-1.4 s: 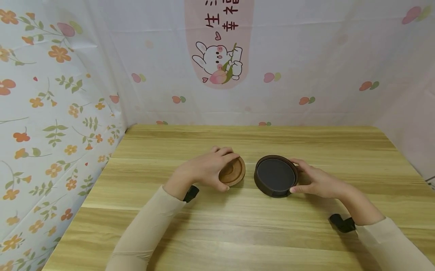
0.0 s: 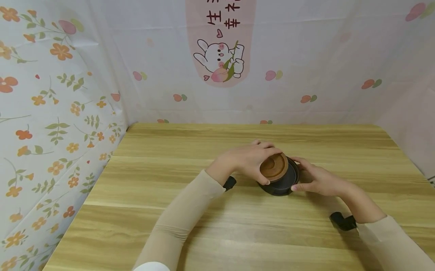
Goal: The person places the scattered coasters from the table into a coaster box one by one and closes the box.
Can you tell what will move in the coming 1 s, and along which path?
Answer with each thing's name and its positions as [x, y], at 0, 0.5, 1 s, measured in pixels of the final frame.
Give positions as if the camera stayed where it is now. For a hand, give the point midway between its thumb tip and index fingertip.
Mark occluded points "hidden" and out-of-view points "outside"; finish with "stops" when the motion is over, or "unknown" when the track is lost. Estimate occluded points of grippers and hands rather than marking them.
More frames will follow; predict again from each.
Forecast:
round wooden coaster: [274, 166] [284, 166] [287, 171]
left hand: [280, 167] [289, 169] [292, 172]

